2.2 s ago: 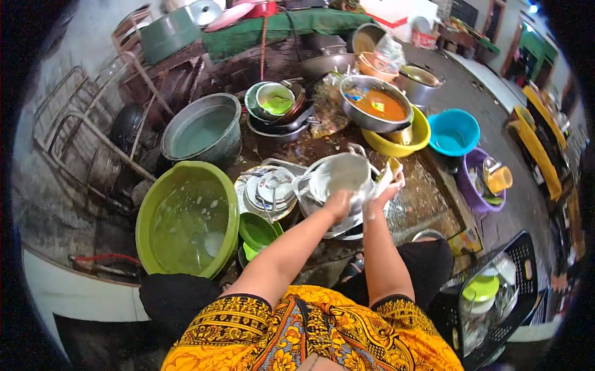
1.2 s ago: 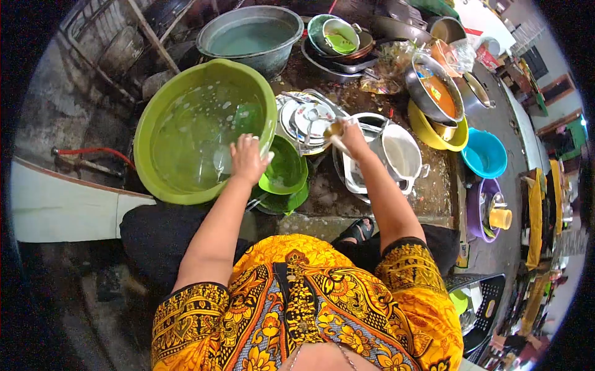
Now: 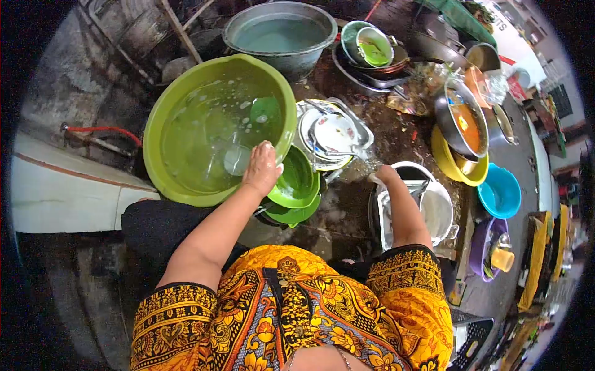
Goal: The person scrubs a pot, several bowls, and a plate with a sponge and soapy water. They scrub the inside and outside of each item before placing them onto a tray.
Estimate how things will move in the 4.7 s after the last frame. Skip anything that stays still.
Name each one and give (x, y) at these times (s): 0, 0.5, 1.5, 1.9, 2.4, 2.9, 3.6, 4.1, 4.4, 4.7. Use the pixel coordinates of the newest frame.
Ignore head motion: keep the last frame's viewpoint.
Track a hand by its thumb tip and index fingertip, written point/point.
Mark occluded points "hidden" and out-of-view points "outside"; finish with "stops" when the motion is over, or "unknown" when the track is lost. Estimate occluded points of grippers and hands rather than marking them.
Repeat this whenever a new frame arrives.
soapy yellow sponge: (375, 178) (353, 168) (342, 186) (334, 194) (337, 192) (328, 202) (348, 169) hidden hidden hidden
stack of plates and dishes: (329, 134) (329, 134) (329, 134) (329, 134) (329, 134) (329, 134) (328, 135) (328, 144) (336, 160) (339, 165)
right hand: (372, 175)/(377, 173) (353, 160)/(350, 161) (348, 185)/(349, 189) (337, 196)/(342, 195) (345, 182)/(345, 187) (334, 200)/(329, 199) (339, 174)/(339, 176) (322, 182)/(318, 171) (323, 200)/(319, 188) (324, 202)/(320, 192)

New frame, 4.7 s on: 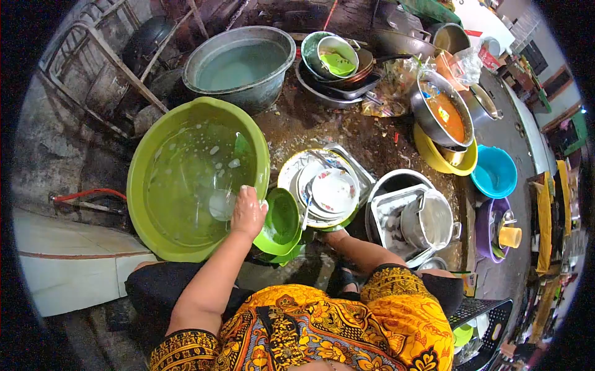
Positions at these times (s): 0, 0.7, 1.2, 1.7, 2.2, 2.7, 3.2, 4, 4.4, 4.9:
soapy yellow sponge: hidden (323, 107) (328, 112) (343, 148) (349, 102) (344, 110) (336, 104) (361, 157) (328, 169) (353, 205)
metal basin piled with pans: (337, 70) (337, 68) (336, 72) (340, 100) stops
lime green scalloped bowl: (337, 62) (337, 62) (337, 62) (337, 62) (335, 96) (337, 96) (325, 92) (332, 145) (309, 158) (325, 191)
left hand: (264, 205)/(254, 194) (266, 204)/(252, 189) (267, 201)/(254, 186) (266, 202)/(255, 188) (266, 201)/(255, 188) (266, 199)/(256, 188) (265, 198)/(257, 189) (229, 176)/(229, 181) (285, 144)/(293, 143) (298, 187)/(294, 181)
right hand: (317, 232)/(311, 222) (318, 106)/(326, 96) (324, 107)/(330, 108) (343, 142)/(341, 139) (353, 99)/(355, 99) (346, 102)/(350, 104) (337, 96)/(343, 90) (355, 150)/(356, 146) (320, 161)/(325, 157) (346, 199)/(347, 193)

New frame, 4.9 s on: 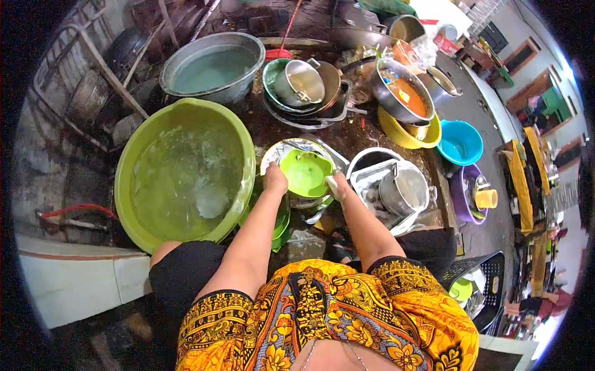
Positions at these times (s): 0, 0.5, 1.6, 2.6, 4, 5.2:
soapy yellow sponge: (332, 184) (311, 171) hidden hidden (319, 193) (344, 196)
lime green scalloped bowl: hidden hidden (323, 183) (342, 202) (342, 199) (324, 202)
left hand: (281, 171)/(277, 166) (281, 170)/(281, 169) (306, 171)/(304, 167) (329, 196)/(334, 193) (322, 205)/(319, 194) (302, 203)/(305, 189)
right hand: (325, 179)/(325, 174) (312, 169)/(314, 157) (334, 189)/(332, 184) (318, 222)/(316, 221) (330, 188)/(328, 186) (333, 207)/(331, 198)

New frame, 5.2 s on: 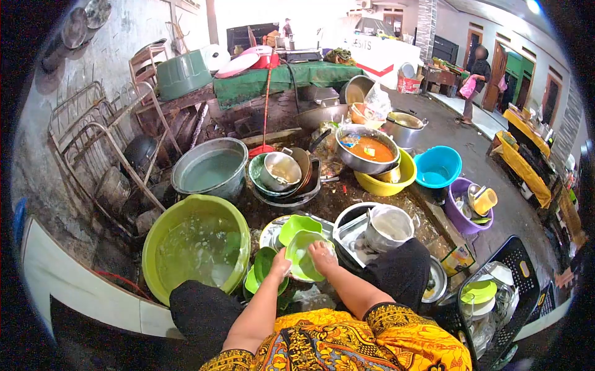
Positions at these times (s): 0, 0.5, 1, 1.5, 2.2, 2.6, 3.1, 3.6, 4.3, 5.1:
soapy yellow sponge: (324, 247) (310, 256) (304, 262) (324, 243) (316, 261) (309, 256) (303, 249) (302, 249) (305, 256) (307, 250)
lime green scalloped bowl: (308, 255) (318, 249) (315, 247) (311, 259) (320, 252) (321, 249) (326, 248) (327, 247) (318, 252) (324, 257)
left hand: (290, 259)/(291, 248) (295, 253)/(297, 249) (295, 252)/(291, 243) (289, 256)/(292, 244) (300, 257)/(301, 247) (303, 254)/(305, 248) (303, 258)/(307, 250) (296, 247)/(307, 248) (297, 251)/(307, 253) (302, 245)/(312, 249)
right hand: (316, 257)/(313, 250) (303, 265)/(304, 259) (303, 267)/(302, 259) (327, 259)/(318, 254) (313, 270)/(310, 259) (306, 265)/(305, 253) (301, 254)/(303, 248) (303, 249)/(306, 241) (303, 269)/(304, 264) (305, 260)/(304, 254)

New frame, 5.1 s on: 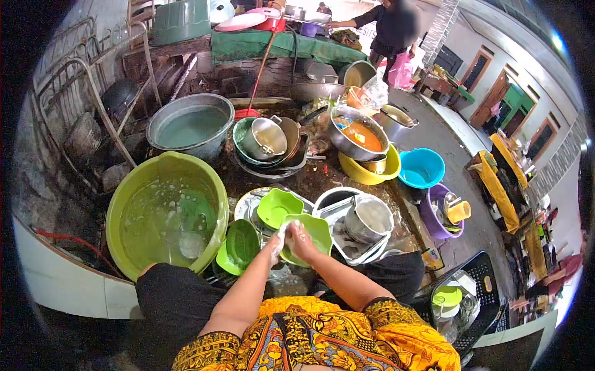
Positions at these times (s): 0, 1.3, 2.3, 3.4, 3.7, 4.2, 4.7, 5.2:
soapy yellow sponge: (291, 230) (307, 229) (312, 219) (332, 209) (307, 219) (302, 222) (319, 223) (310, 194)
lime green scalloped bowl: (308, 239) (298, 242) (303, 239) (312, 228) (294, 220) (293, 219) (298, 215) (308, 222)
left hand: (286, 224)/(295, 229) (278, 218)/(289, 228) (304, 232)/(306, 222) (307, 234)/(309, 222) (293, 219)/(293, 210) (281, 212)/(288, 209) (288, 209)/(293, 205) (299, 220)/(306, 216)
right hand: (289, 240)/(288, 234) (302, 233)/(301, 224) (311, 218)/(314, 211) (325, 203)/(322, 204) (309, 222)/(311, 215) (297, 232)/(299, 220) (315, 222)/(319, 214) (305, 197)/(307, 188)

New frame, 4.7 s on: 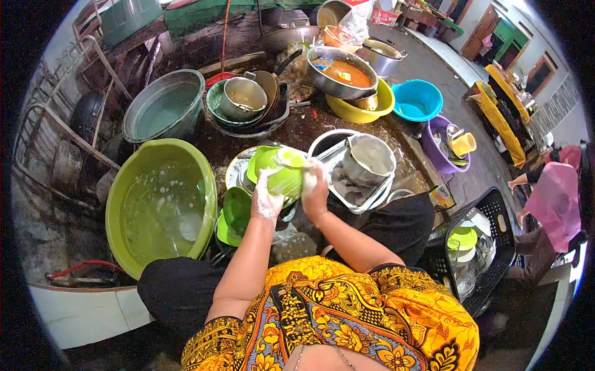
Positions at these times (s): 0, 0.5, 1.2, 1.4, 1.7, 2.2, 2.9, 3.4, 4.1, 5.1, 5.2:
soapy yellow sponge: (310, 176) (294, 146) (334, 152) (309, 153) (303, 162) (302, 171) (316, 161) (301, 178) (285, 204) (350, 141) (310, 152)
lime green scalloped bowl: (284, 173) (297, 178) (306, 176) (305, 189) (296, 184) (290, 179) (302, 190) (291, 198) (292, 189) (364, 155) (364, 155)
left hand: (271, 168)/(277, 162) (286, 177)/(294, 172) (298, 189)/(301, 174) (299, 192)/(301, 180) (297, 188)/(297, 174) (286, 178)/(287, 169) (294, 189)/(297, 177) (270, 179)/(286, 181) (274, 183)/(275, 173) (249, 186)/(251, 187) (249, 186)/(252, 187)
right hand: (305, 176)/(308, 167) (289, 151)/(290, 140) (328, 143)/(321, 146) (303, 159)/(307, 151) (298, 166)/(298, 155) (303, 174)/(304, 161) (308, 158)/(308, 157) (296, 183)/(302, 173) (285, 210)/(288, 199) (342, 149)/(352, 139) (309, 159)/(313, 150)

